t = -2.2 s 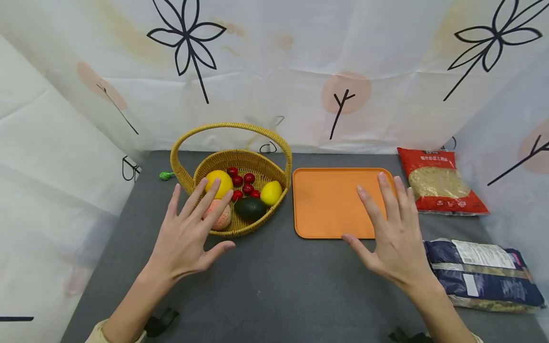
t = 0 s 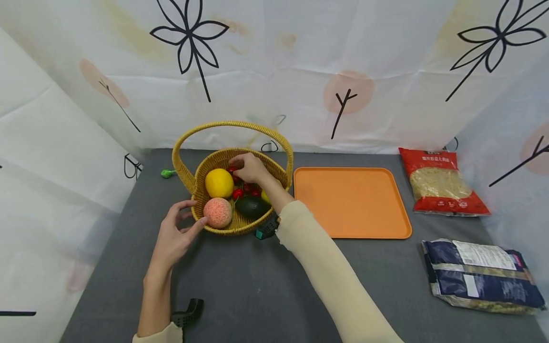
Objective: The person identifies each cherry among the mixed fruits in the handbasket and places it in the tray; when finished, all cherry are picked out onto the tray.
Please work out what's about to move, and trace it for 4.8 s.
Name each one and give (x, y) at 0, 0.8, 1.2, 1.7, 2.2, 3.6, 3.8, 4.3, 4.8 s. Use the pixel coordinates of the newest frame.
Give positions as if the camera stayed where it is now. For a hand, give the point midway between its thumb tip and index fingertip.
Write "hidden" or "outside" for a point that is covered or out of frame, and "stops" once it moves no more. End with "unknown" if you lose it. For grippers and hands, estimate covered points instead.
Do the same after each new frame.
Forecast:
red cherry: (232, 171) (230, 172) (233, 175) (235, 176) (236, 169) (312, 188) (317, 185) (313, 182) (307, 178)
right hand: (229, 168) (225, 173) (227, 177) (229, 178) (231, 171) (309, 189) (314, 184) (310, 182) (304, 177)

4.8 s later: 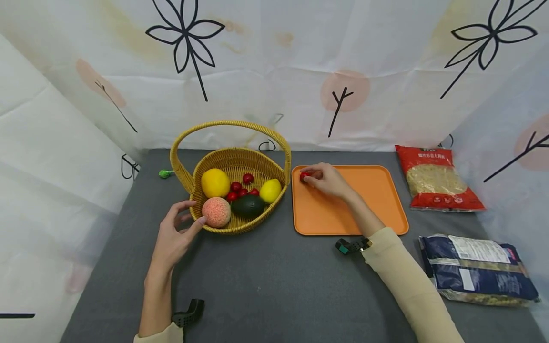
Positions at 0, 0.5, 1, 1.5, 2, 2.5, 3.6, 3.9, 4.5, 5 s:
red cherry: (248, 179) (248, 179) (248, 179) (248, 179) hidden hidden (242, 179) (245, 186) (286, 192) (319, 187)
right hand: (302, 176) (305, 172) (303, 175) (276, 189) (232, 179) (235, 178) (235, 182) (239, 189) (283, 191) (314, 187)

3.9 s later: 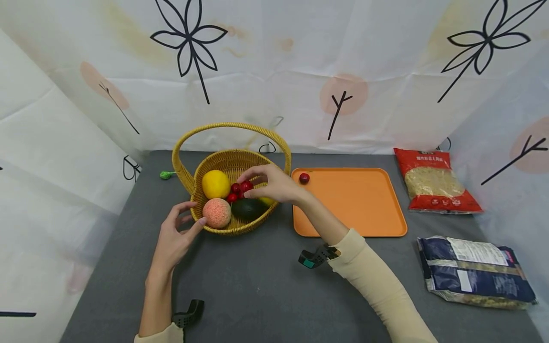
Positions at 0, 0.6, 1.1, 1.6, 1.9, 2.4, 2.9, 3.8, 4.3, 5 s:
red cherry: (246, 187) (286, 193) (318, 188) (328, 179) stops
right hand: (240, 190) (283, 192) (313, 188) (326, 181) (325, 180) (325, 178) (327, 176) (278, 198) (233, 187) (230, 187)

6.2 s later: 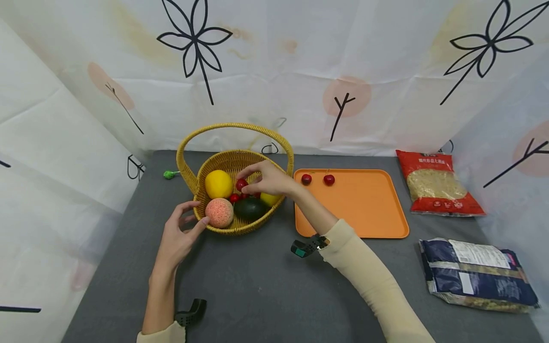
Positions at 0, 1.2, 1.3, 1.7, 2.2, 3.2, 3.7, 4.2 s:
red cherry: (242, 185) (325, 191) (332, 188) (351, 181) stops
right hand: (238, 185) (322, 194) (329, 190) (347, 183) (350, 181) (338, 180) (293, 196) (234, 189)

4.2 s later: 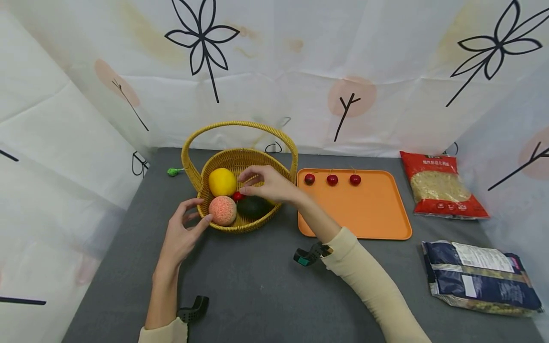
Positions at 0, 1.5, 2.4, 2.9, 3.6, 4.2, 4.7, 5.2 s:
red cherry: (238, 196) (238, 195) (240, 191) (241, 189) (245, 192) (293, 194) (321, 194) (315, 199)
right hand: (238, 188) (237, 193) (236, 193) (237, 192) (240, 193) (292, 197) (317, 197) (310, 201)

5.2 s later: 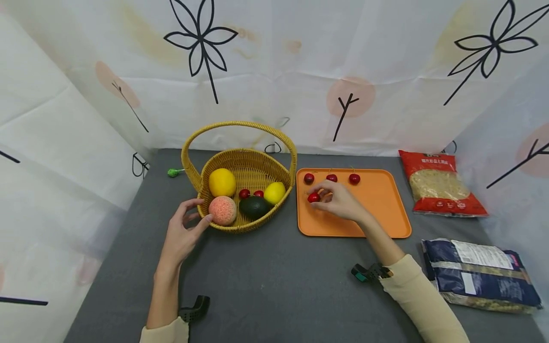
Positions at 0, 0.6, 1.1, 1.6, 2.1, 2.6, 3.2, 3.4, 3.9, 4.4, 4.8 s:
red cherry: (244, 194) (244, 194) (244, 194) (244, 194) (244, 194) (244, 194) (243, 194) (243, 192) (233, 189) (242, 195) (287, 197)
right hand: (310, 201) (308, 201) (300, 196) (249, 193) (237, 190) (238, 192) (239, 194) (238, 190) (229, 189) (239, 196) (282, 201)

